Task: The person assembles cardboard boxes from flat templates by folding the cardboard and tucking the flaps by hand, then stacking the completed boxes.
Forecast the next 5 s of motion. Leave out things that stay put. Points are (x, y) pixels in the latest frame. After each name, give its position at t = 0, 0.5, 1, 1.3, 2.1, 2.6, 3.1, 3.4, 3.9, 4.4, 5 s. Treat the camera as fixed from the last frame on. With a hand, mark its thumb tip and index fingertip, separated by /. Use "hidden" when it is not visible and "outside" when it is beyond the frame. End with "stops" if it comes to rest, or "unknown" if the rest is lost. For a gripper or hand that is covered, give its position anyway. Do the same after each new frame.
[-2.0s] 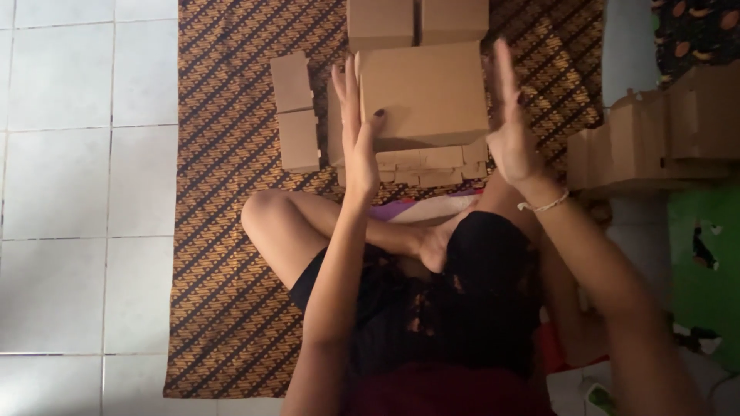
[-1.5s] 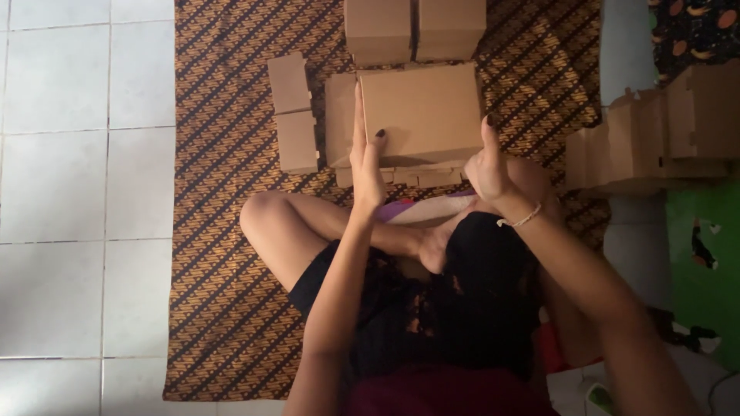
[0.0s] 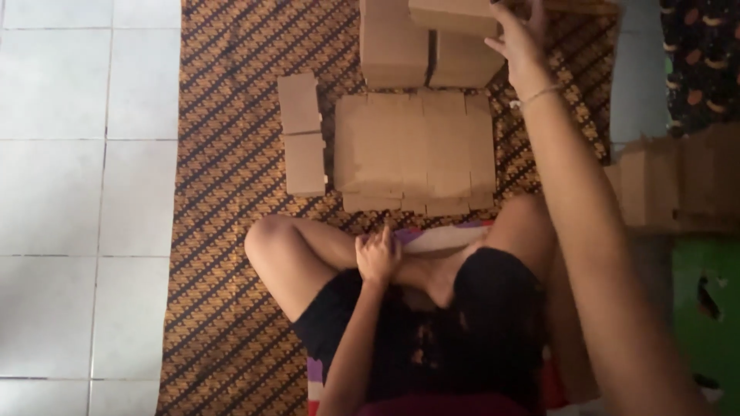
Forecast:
assembled brown cardboard box: (453, 14) outside outside outside (394, 6) stops
cardboard box template with scalloped edge: (414, 148) (414, 148) (414, 148) (414, 148) (414, 148) (414, 148) (417, 145) (417, 147) (420, 150) (410, 138) (405, 73)
left hand: (394, 239)/(385, 220) (397, 247)/(394, 234) (399, 250)/(394, 233) (400, 251)/(395, 236) (399, 251)/(395, 236) (398, 247)/(395, 238) (398, 249)/(397, 246) (400, 249)/(398, 247) (402, 248)/(399, 247) (451, 156)/(407, 131) (390, 106)/(393, 92)
right hand: (498, 10)/outside outside outside outside (400, 128)/(403, 89) (473, 178)/(492, 187) (483, 176)/(495, 176) (483, 177)/(489, 179) (478, 184)/(475, 190) (440, 193)/(438, 196) (450, 209)/(435, 211)

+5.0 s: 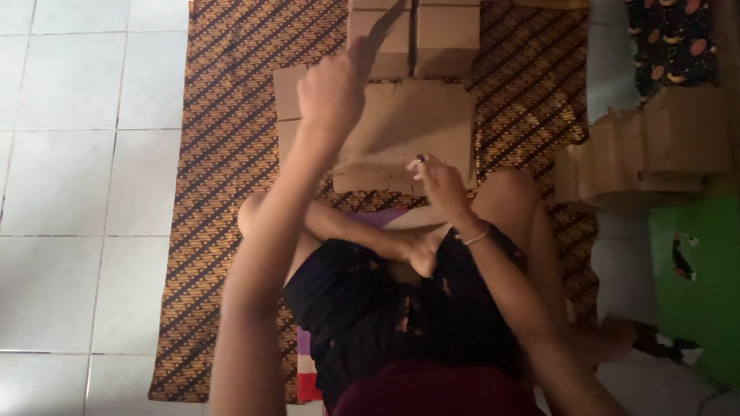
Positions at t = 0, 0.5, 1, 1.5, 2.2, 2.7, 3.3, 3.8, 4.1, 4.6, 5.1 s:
cardboard box template with scalloped edge: (376, 40) (397, 85) (421, 95) (443, 102) (444, 70) (447, 76) (435, 97) (429, 103) (426, 105) (422, 99) (413, 86)
left hand: (355, 59)/(358, 46) (361, 62)/(388, 9) (381, 10)/(351, 27) (383, 59)/(386, 42) (447, 74)/(441, 46) (461, 85)/(455, 58) (453, 114)/(446, 83) (445, 121)/(436, 96) (441, 120)/(431, 98) (432, 117)/(425, 91) (420, 116)/(405, 81)
right hand: (421, 164)/(409, 169) (497, 32)/outside (485, 53)/(486, 44) (488, 64)/(488, 58) (511, 36)/(515, 25) (517, 49)/(521, 38) (489, 84)/(493, 65) (474, 96)/(473, 80) (467, 99)/(467, 88) (450, 99)/(452, 91) (427, 121)/(419, 99)

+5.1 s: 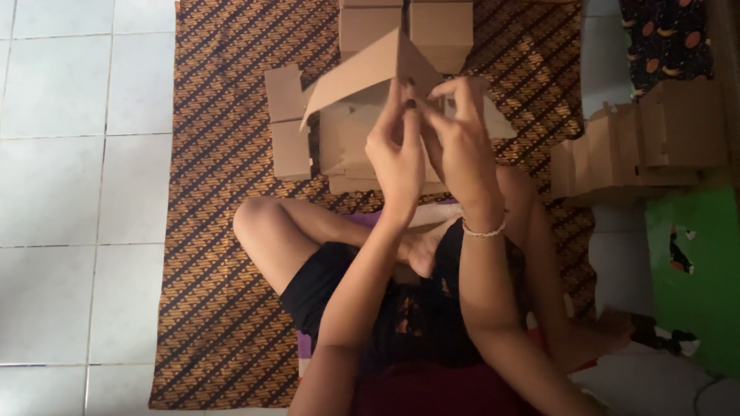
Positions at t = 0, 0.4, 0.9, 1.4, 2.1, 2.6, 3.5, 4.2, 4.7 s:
cardboard box template with scalloped edge: (405, 87) (400, 80) (415, 104) (419, 107) (433, 135) (445, 141) (414, 122) (406, 124) (404, 126)
left hand: (413, 116)/(397, 82) (397, 99)/(384, 85) (428, 124)/(417, 102) (358, 117)/(394, 103) (411, 129)/(422, 118) (427, 132)/(436, 118) (446, 126)/(452, 122) stops
right hand: (419, 121)/(412, 100) (425, 132)/(399, 109) (414, 93)/(417, 18) (476, 118)/(460, 20) (420, 116)/(421, 92) (429, 120)/(421, 113) (438, 82)/(444, 79) (454, 94)/(447, 85) (455, 92)/(454, 86)

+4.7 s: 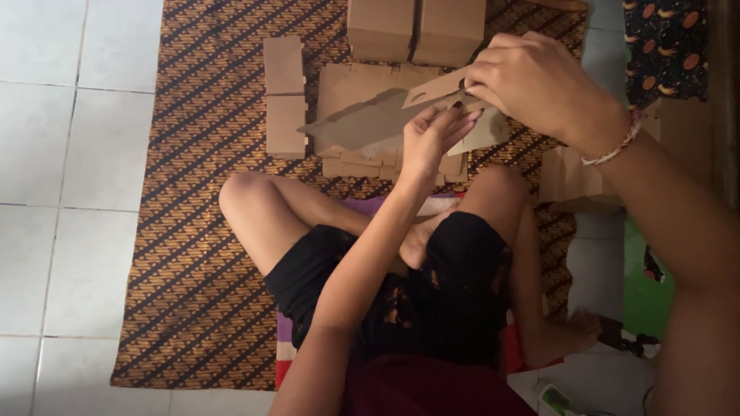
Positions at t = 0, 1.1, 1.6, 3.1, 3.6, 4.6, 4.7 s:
cardboard box template with scalloped edge: (416, 111) (414, 110) (415, 109) (413, 110) (412, 128) (406, 107) (405, 104)
left hand: (455, 112)/(462, 111) (449, 108)/(458, 104) (447, 105)/(458, 105) (463, 127)/(464, 121) (392, 96)/(430, 103) (397, 85)/(404, 84) (403, 83)/(415, 83)
right hand: (476, 81)/(475, 74) (481, 89)/(476, 87) (484, 78)/(481, 81) (452, 94)/(436, 95) (477, 87)/(459, 86) (487, 42)/(477, 48) (490, 32)/(483, 38)

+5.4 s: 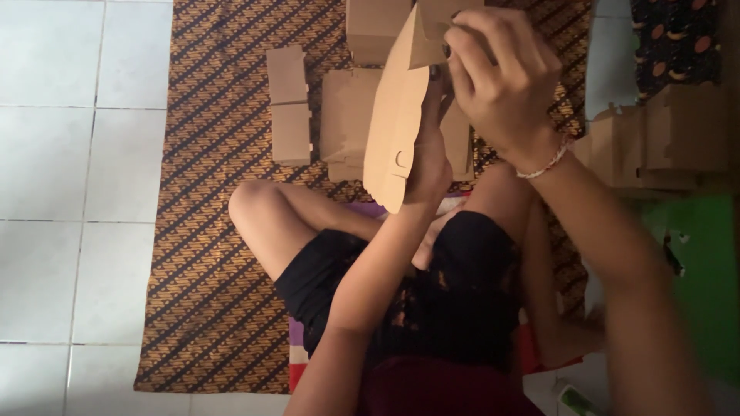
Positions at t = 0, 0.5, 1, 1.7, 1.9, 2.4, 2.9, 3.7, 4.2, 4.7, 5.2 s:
cardboard box template with scalloped edge: (405, 98) (399, 97) (397, 96) (396, 98) (394, 95) (396, 106) (389, 101) (394, 76) (395, 65) (383, 67) (368, 70)
left hand: (433, 88)/(440, 64) (427, 86)/(432, 64) (426, 96)/(425, 80) (418, 104)/(420, 88) (418, 104)/(422, 89) (421, 110)/(421, 95) (409, 119)/(407, 97) (326, 105)/(336, 91) (324, 107)/(334, 91) (306, 103)/(319, 85) (297, 112)/(311, 97)
right hand: (462, 30)/(451, 36) (444, 52)/(445, 49) (447, 49)/(446, 48) (443, 57)/(443, 54) (443, 56)/(441, 49) (433, 55)/(440, 67) (427, 90)/(424, 81) (551, 80)/(566, 43) (442, 63)/(476, 12) (413, 75)/(448, 15) (440, 34)/(449, 26)

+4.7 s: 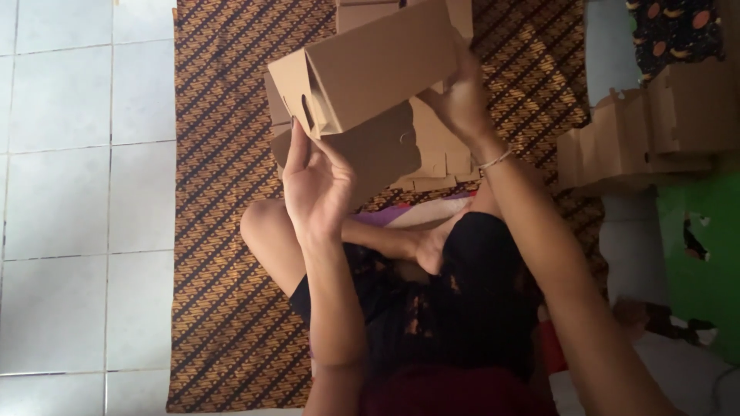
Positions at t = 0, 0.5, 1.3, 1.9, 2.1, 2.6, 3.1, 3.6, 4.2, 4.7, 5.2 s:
cardboard box template with scalloped edge: (368, 83) (353, 88) (380, 106) (404, 82) (412, 90) (441, 101) (461, 114) (456, 115) (447, 122) (443, 116) (439, 115)
left hand: (295, 126)/(306, 108) (291, 133)/(302, 118) (402, 139)/(408, 114) (434, 113)/(430, 110) (450, 124)/(443, 128) (464, 133)/(464, 130) (477, 134)/(481, 135) (469, 133)/(475, 133) (451, 117)/(457, 116) (449, 112)/(456, 110) (445, 108)/(454, 104)
right hand: (401, 85)/(427, 25) (419, 46)/(426, 38) (411, 37)/(414, 40) (435, 64)/(441, 64) (435, 57)/(441, 61) (448, 76)/(461, 72) (453, 74)/(472, 71) (464, 82)/(485, 81) (477, 89)/(482, 88) (474, 86)/(477, 83) (473, 86)/(477, 82)

